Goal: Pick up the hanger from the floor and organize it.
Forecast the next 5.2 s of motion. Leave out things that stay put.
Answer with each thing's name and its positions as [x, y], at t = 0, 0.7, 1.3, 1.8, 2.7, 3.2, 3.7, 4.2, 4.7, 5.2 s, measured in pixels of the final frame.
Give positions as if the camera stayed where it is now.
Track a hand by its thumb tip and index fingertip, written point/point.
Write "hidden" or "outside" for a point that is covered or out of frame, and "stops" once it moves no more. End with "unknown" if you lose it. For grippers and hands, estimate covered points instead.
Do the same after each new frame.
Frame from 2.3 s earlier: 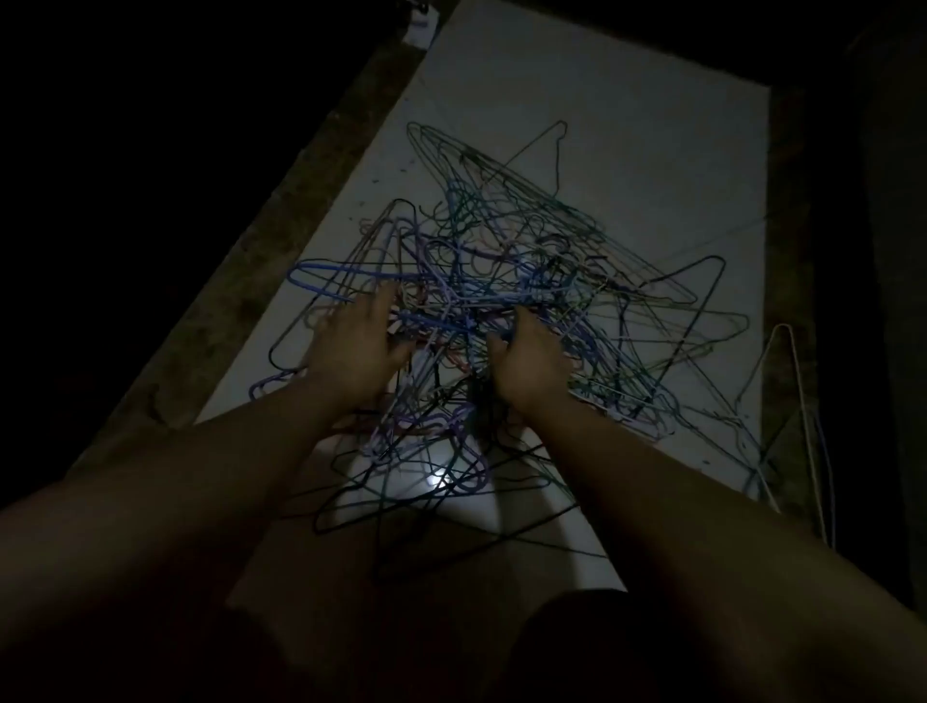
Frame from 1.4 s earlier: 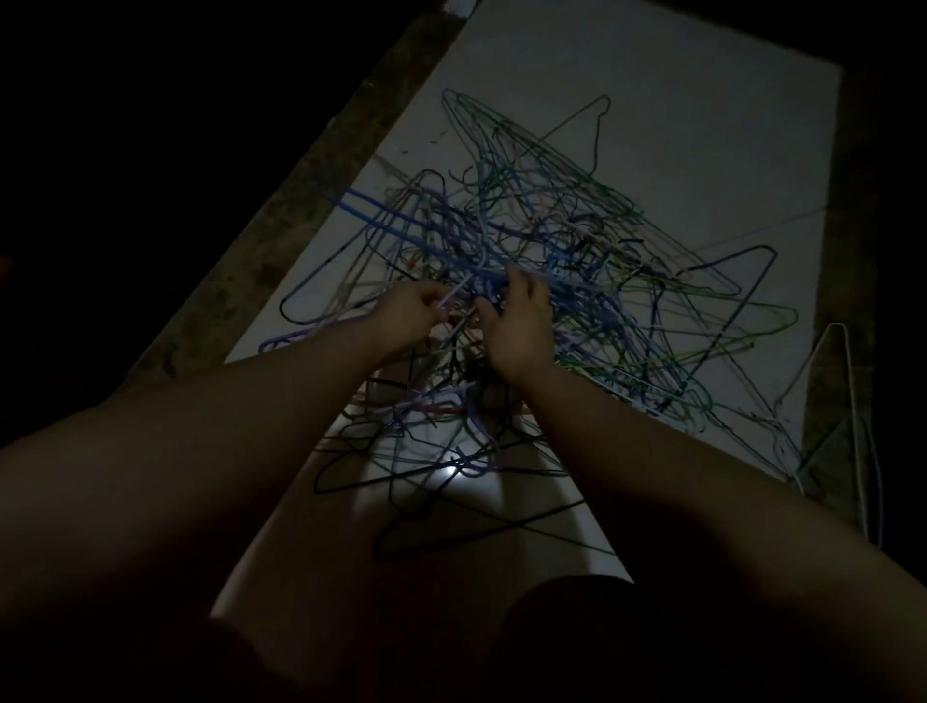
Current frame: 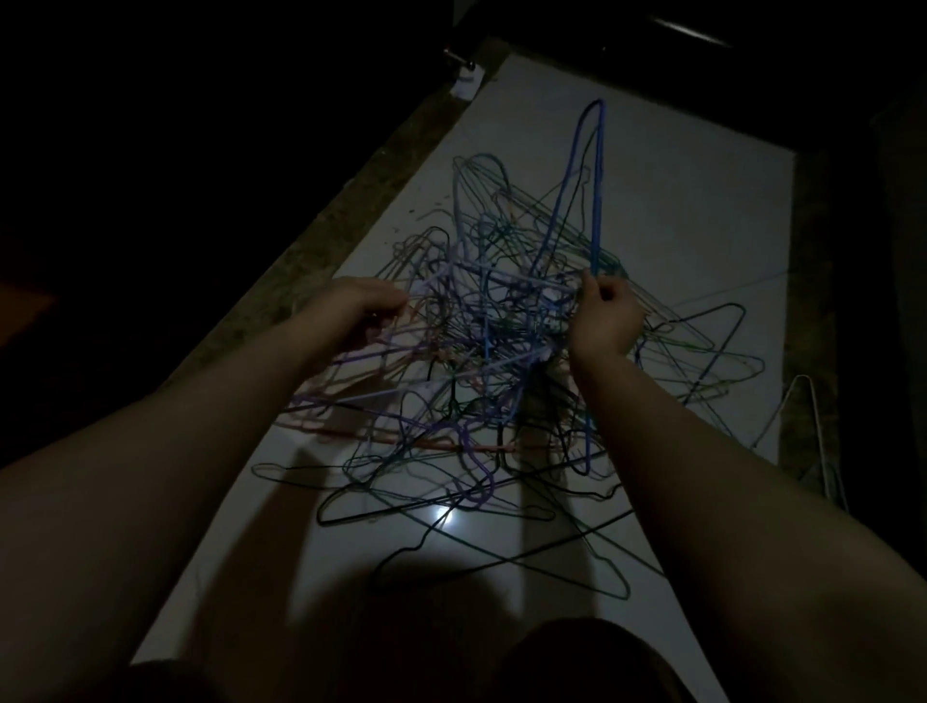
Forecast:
bunch of plastic hangers: [420, 312] [430, 228] [480, 311] [422, 339] [419, 331] [441, 319] [508, 351] [528, 371] [438, 305] [364, 283]
blue plastic hanger: [568, 268] [603, 307] [565, 356] [547, 377] [563, 391] [670, 330] [617, 354] [537, 374] [439, 306] [363, 283]
left hand: [406, 295]/[400, 312] [416, 230]/[406, 265] [450, 302]/[457, 323] [416, 345]/[439, 350] [419, 318]/[442, 323] [442, 315]/[469, 319] [517, 337]/[537, 329] [532, 359]/[545, 340] [424, 307]/[451, 280] [352, 294]/[375, 269]
right hand: [591, 274]/[580, 286] [624, 348]/[635, 339] [599, 392]/[642, 390] [523, 416]/[523, 414] [551, 402]/[543, 414] [651, 338]/[636, 347] [610, 334]/[600, 350] [551, 348]/[534, 345] [539, 344]/[527, 344] [436, 377]/[446, 367]

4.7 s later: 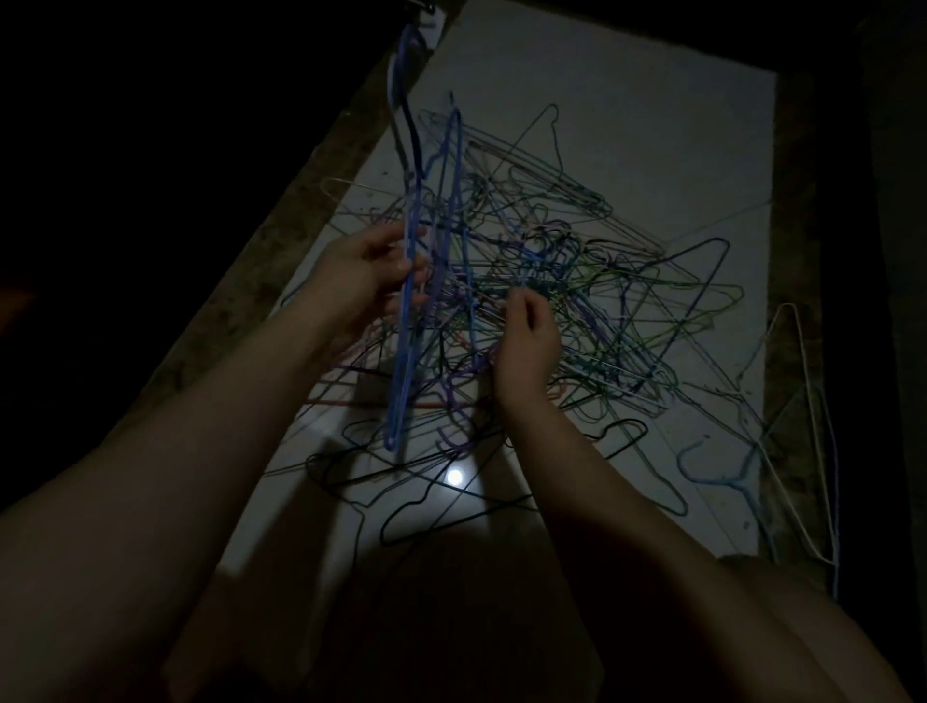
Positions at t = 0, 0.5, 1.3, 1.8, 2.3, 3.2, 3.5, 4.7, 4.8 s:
bunch of plastic hangers: [413, 261] [336, 245] [294, 259] [381, 224] [509, 261] [604, 302] [657, 346] [697, 402] [691, 396]
blue plastic hanger: [413, 261] [336, 245] [295, 259] [382, 224] [511, 261] hidden hidden hidden hidden
dark teal hanger: hidden hidden [412, 317] [493, 279] [551, 256] [615, 298] [669, 342] hidden hidden
white hanger: [792, 423] [792, 423] [792, 423] [792, 423] [792, 423] [792, 423] [792, 423] [793, 421] [801, 394]
left hand: [399, 264]/[423, 233] [326, 257]/[346, 230] [290, 261]/[300, 230] [377, 227]/[398, 203] [499, 267]/[520, 243] [625, 286]/[642, 277] [683, 331]/[693, 329] [697, 397]/[721, 394] [691, 390]/[714, 390]
right hand: [519, 292]/[508, 293] [422, 336]/[433, 326] [394, 307]/[414, 293] [484, 258]/[495, 221] [564, 199]/[564, 179] [657, 217]/[634, 237] [723, 263]/[701, 258] [834, 446]/[791, 422] [812, 420]/[786, 414]

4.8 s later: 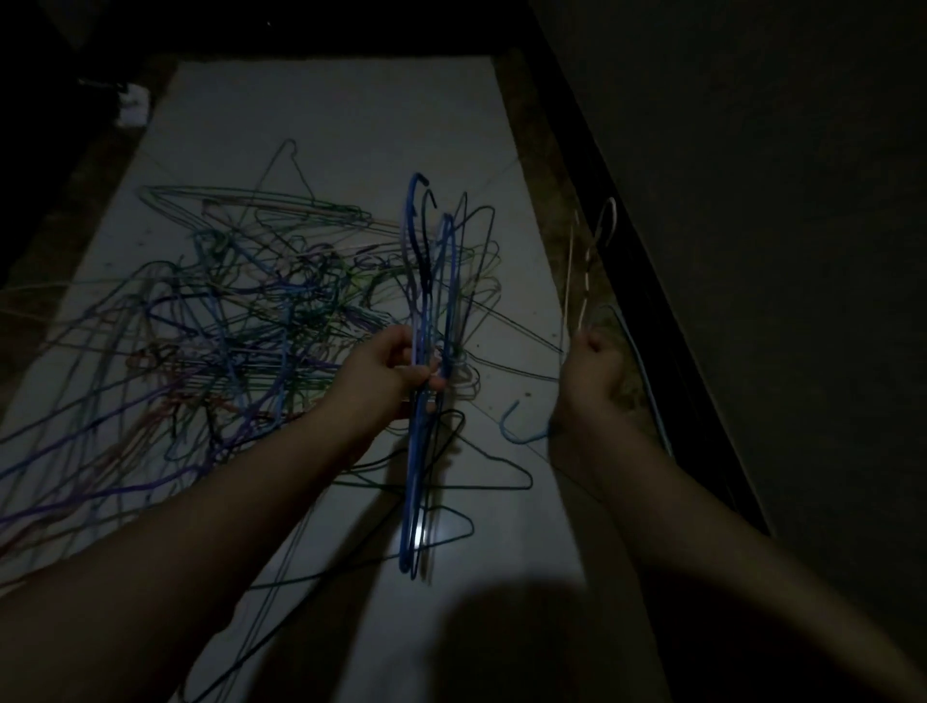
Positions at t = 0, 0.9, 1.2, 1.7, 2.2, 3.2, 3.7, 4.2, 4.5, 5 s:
bunch of plastic hangers: [423, 370] [330, 350] [367, 362] [442, 374] [471, 382] [363, 366] [283, 373] [136, 339] [83, 360] [125, 371]
white hanger: [579, 319] [360, 353] [391, 358] [453, 372] [479, 381] hidden hidden hidden hidden hidden
light blue hanger: [623, 413] [623, 413] [623, 413] [623, 413] [609, 426] [414, 358] [311, 373] hidden hidden hidden
left hand: [426, 363]/[437, 354] [338, 331]/[343, 310] [377, 354]/[384, 334] [456, 373]/[460, 354] [479, 390]/[487, 369] [373, 382]/[384, 353] [290, 366]/[305, 322] [145, 354]/[156, 306] [93, 374]/[100, 342] [131, 391]/[140, 363]
right hand: [584, 340]/[567, 344] [348, 320]/[339, 319] [381, 338]/[377, 337] [570, 379]/[568, 387] [568, 431]/[575, 438] [398, 308]/[393, 322] [282, 323]/[281, 333] [267, 301]/[279, 306] [281, 361]/[299, 362] [370, 386]/[368, 350]

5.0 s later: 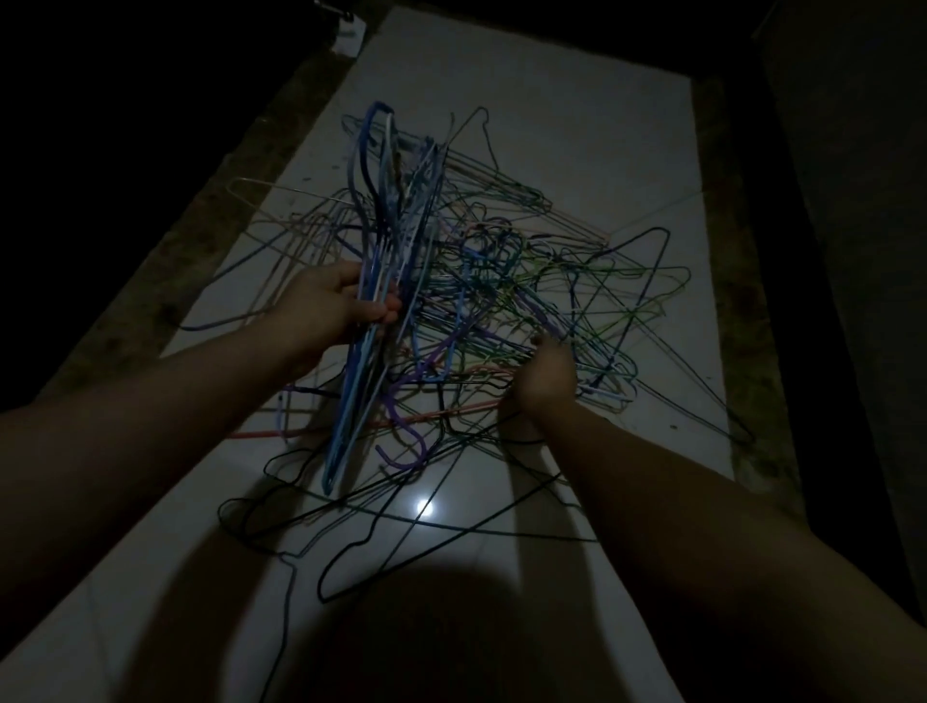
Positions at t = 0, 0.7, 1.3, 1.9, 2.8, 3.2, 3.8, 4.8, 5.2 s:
bunch of plastic hangers: [380, 290] [394, 289] [380, 284] [360, 258] [386, 270] [363, 269] [368, 289] [337, 272] [325, 278]
dark green wire hanger: hidden [530, 360] [517, 350] [518, 267] [400, 273] [380, 269] [386, 289] hidden hidden
left hand: [377, 309]/[394, 287] [395, 302]/[409, 278] [381, 299]/[391, 273] [371, 262]/[378, 234] [399, 267]/[414, 242] [368, 266]/[379, 239] [374, 291]/[385, 267] [343, 267]/[356, 244] [331, 276]/[343, 257]
right hand: [538, 369]/[540, 334] [483, 365]/[502, 385] [463, 357]/[477, 349] [508, 279]/[502, 272] [408, 266]/[399, 253] [461, 253]/[474, 241] [482, 292]/[497, 291] [544, 293]/[533, 286] unknown

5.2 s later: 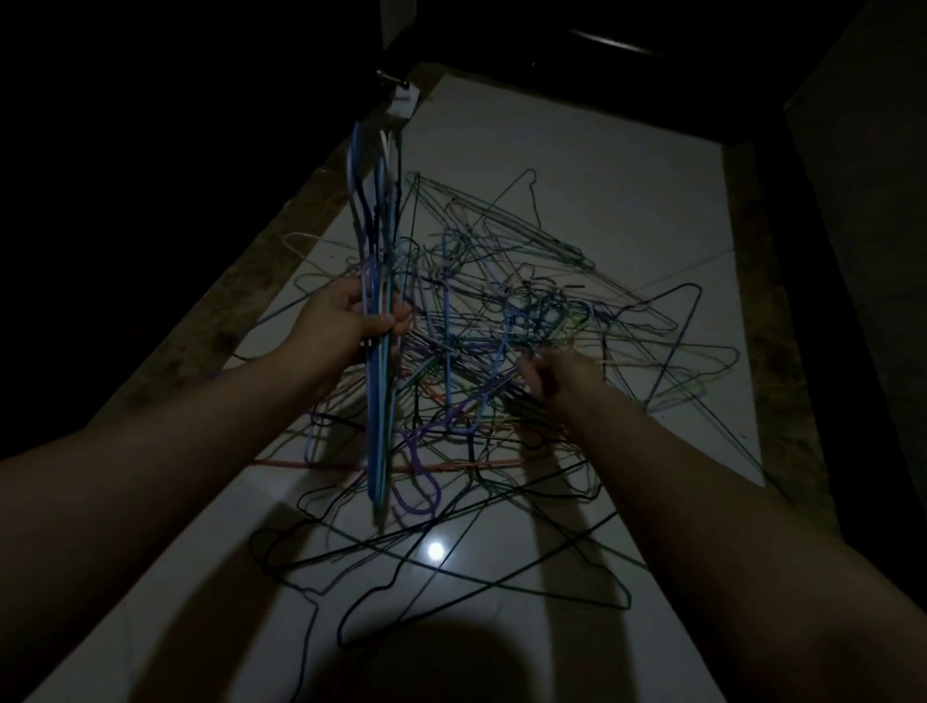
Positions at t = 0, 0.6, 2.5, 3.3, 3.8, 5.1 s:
bunch of plastic hangers: [381, 319] [392, 323] [386, 332] [377, 319] [367, 315] [349, 321]
tangled pile of hangers: [516, 356] [520, 358] [508, 357] [499, 346] stops
left hand: [386, 317]/[399, 301] [399, 326]/[408, 300] [390, 332]/[400, 311] [380, 321]/[391, 300] [371, 318]/[381, 296] [350, 328]/[362, 307]

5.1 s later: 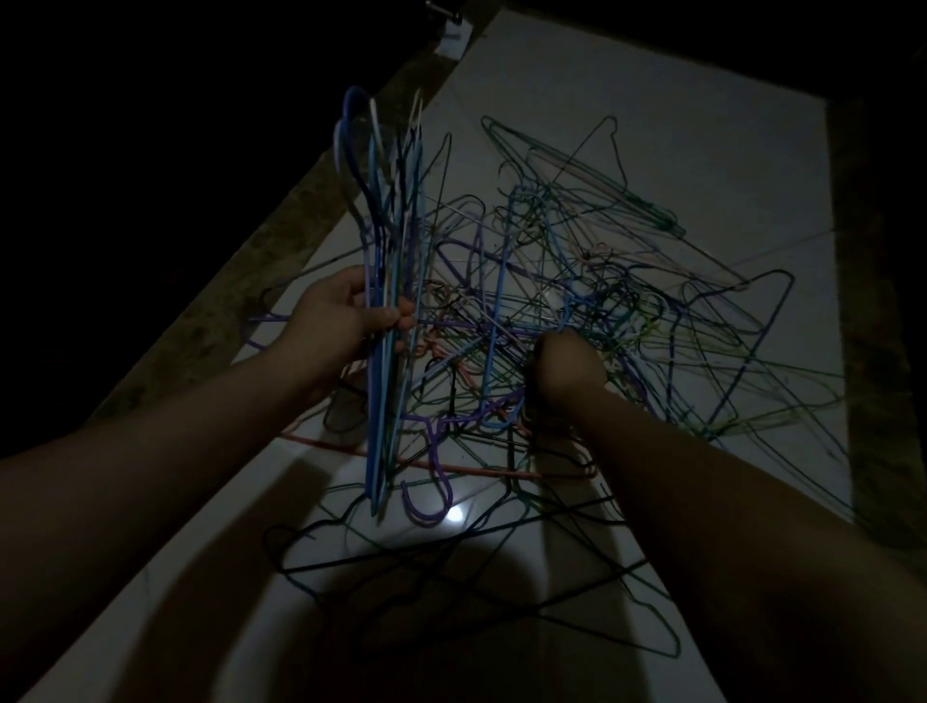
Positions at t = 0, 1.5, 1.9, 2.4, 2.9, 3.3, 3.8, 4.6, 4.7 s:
bunch of plastic hangers: [388, 302] [329, 261] [371, 275] [366, 281] [345, 283] [341, 277] [337, 281] [284, 279] [278, 282]
left hand: [389, 310]/[404, 286] [336, 268]/[341, 227] [381, 282]/[388, 247] [376, 290]/[390, 267] [352, 292]/[357, 259] [347, 286]/[353, 253] [348, 287]/[357, 257] [292, 289]/[307, 255] [285, 292]/[298, 257]
right hand: [541, 362]/[544, 365] [419, 367]/[428, 399] [434, 420]/[441, 434] [443, 400]/[484, 396] [440, 419]/[455, 413] [532, 424]/[528, 421] [478, 429]/[474, 431] [407, 323]/[400, 322] [402, 323]/[396, 324]

